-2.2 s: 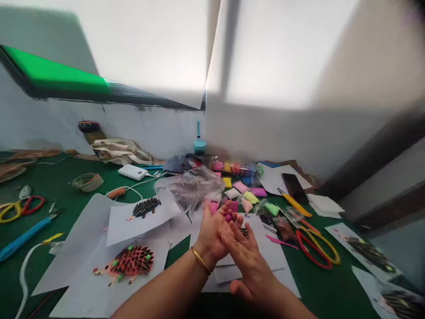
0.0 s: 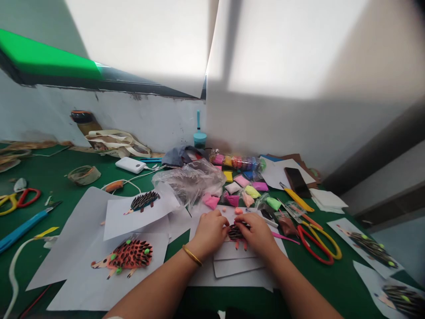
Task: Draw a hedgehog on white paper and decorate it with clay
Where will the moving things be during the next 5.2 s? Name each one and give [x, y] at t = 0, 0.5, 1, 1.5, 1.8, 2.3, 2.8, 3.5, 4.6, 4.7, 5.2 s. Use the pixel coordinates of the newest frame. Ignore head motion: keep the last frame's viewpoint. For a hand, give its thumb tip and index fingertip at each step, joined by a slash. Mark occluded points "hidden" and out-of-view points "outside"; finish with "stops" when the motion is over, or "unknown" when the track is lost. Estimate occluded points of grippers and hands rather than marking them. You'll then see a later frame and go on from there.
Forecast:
small magenta clay lump: hidden hidden hidden hidden hidden [233, 220] [236, 217] hidden hidden hidden [224, 215]
left hand: [229, 228]/[230, 228] [229, 229]/[230, 230] [228, 229]/[229, 231] [228, 229]/[230, 231] [229, 229]/[229, 227] [217, 202]/[238, 206] [238, 218]/[240, 217] [241, 225]/[235, 223] [229, 210]/[230, 218] [226, 207]/[225, 217] [210, 200]/[228, 206]
right hand: [238, 222]/[234, 222] [237, 223]/[233, 225] [235, 224]/[232, 226] [238, 222]/[233, 223] [239, 221]/[234, 222] [232, 228]/[234, 222] [243, 225]/[242, 216] [238, 226]/[236, 228] [247, 222]/[244, 223] [250, 221]/[245, 222] [222, 237]/[213, 230]

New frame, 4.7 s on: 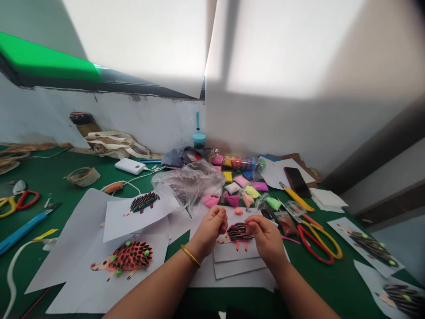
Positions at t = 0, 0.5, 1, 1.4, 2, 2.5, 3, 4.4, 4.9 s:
small magenta clay lump: hidden [224, 215] [218, 209] [218, 209] [222, 211] [220, 209] [222, 212] hidden hidden
left hand: [226, 208]/[225, 218] [210, 200]/[228, 206] [197, 197]/[223, 199] [196, 199]/[223, 198] [200, 199]/[228, 200] [196, 199]/[223, 197] [200, 200]/[226, 200] [237, 240]/[236, 241] [232, 233]/[234, 234]
right hand: [250, 221]/[245, 222] [222, 237]/[213, 230] [205, 273]/[210, 222] [208, 280]/[209, 228] [212, 272]/[214, 223] [212, 283]/[207, 237] [215, 265]/[210, 236] [245, 231]/[244, 232] [241, 231]/[240, 232]

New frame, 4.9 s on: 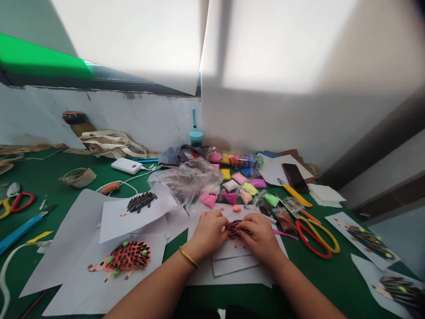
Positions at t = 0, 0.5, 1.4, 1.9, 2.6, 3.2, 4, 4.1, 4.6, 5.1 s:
left hand: [230, 231]/[231, 232] [227, 230]/[229, 231] [236, 240]/[234, 237] [236, 239]/[234, 237] [236, 239]/[234, 237] [234, 237]/[232, 236] [234, 238]/[231, 236] [234, 238]/[231, 236] [233, 239]/[231, 236] [242, 225]/[242, 210]
right hand: [239, 229]/[238, 230] [239, 229]/[237, 230] [242, 232]/[242, 234] [242, 236]/[240, 237] [242, 235]/[240, 236] [241, 235]/[238, 235] [240, 235]/[238, 236] [240, 235]/[238, 236] [240, 236]/[238, 235] [242, 229]/[240, 220]

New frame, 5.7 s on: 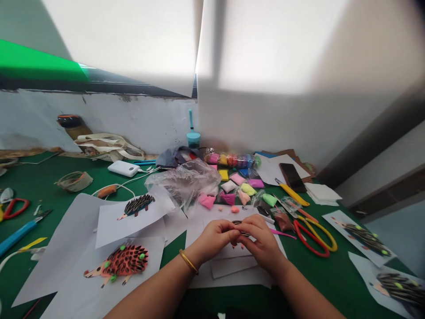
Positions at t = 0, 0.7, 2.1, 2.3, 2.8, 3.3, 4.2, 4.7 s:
left hand: [242, 233]/[242, 238] [243, 234]/[238, 240] [221, 211]/[225, 211] [224, 213]/[225, 209] [221, 212]/[223, 206] [221, 213]/[225, 209] stops
right hand: [238, 236]/[233, 230] [240, 238]/[239, 240] [260, 213]/[256, 213] [254, 214]/[252, 209] [256, 214]/[250, 209] [253, 215]/[249, 213] [256, 215]/[249, 209] [255, 215]/[250, 214]

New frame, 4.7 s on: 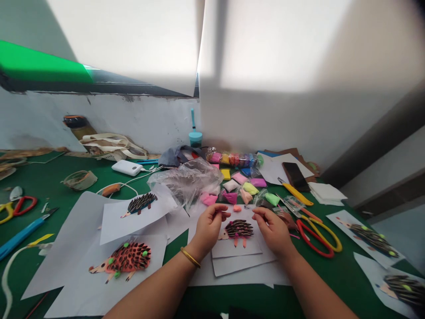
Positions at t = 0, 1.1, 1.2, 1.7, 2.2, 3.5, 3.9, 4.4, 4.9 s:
left hand: [223, 211]/[227, 209] [223, 211]/[227, 209] [223, 211]/[227, 209] [223, 212]/[227, 209] [222, 212]/[226, 209] [215, 203]/[218, 203] [223, 208]/[219, 205] [218, 204]/[216, 203] [219, 206]/[215, 201]
right hand: [258, 214]/[252, 213] [255, 215]/[253, 215] [255, 216]/[252, 218] [253, 222]/[250, 221] [251, 224]/[247, 225] [250, 223]/[247, 221] [255, 215]/[252, 218] [228, 202]/[229, 198] [234, 206]/[229, 199]

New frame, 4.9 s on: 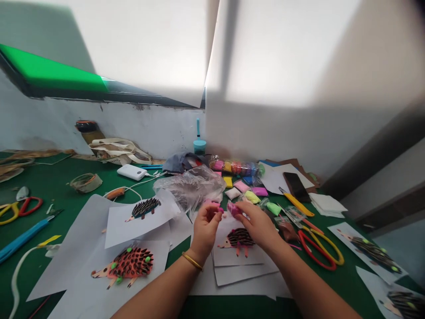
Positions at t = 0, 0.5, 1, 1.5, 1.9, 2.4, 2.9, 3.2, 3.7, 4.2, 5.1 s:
magenta clay packet: [234, 209] [235, 218] [237, 221] [231, 217] [229, 197] [234, 206] stops
pale yellow clay packet: [252, 197] [252, 197] [252, 197] [252, 197] [251, 196] [250, 195] [235, 217] [237, 222] [238, 222] [236, 225] [245, 238]
left hand: [223, 212]/[219, 208] [230, 220]/[230, 220] [237, 228]/[239, 217] [226, 216]/[229, 214] [220, 214]/[217, 201] [220, 213]/[221, 207] [230, 220]/[230, 214] [232, 222]/[232, 220] [232, 225]/[234, 221] [231, 228]/[232, 230] [241, 241]/[249, 235]
right hand: [237, 214]/[233, 206] [242, 224]/[236, 215] [239, 228]/[232, 219] [230, 222]/[225, 221] [231, 201]/[232, 199] [252, 197]/[256, 197] [242, 221]/[234, 216] [236, 229]/[233, 216] [242, 225]/[234, 221] [237, 232]/[230, 222] [246, 241]/[242, 244]

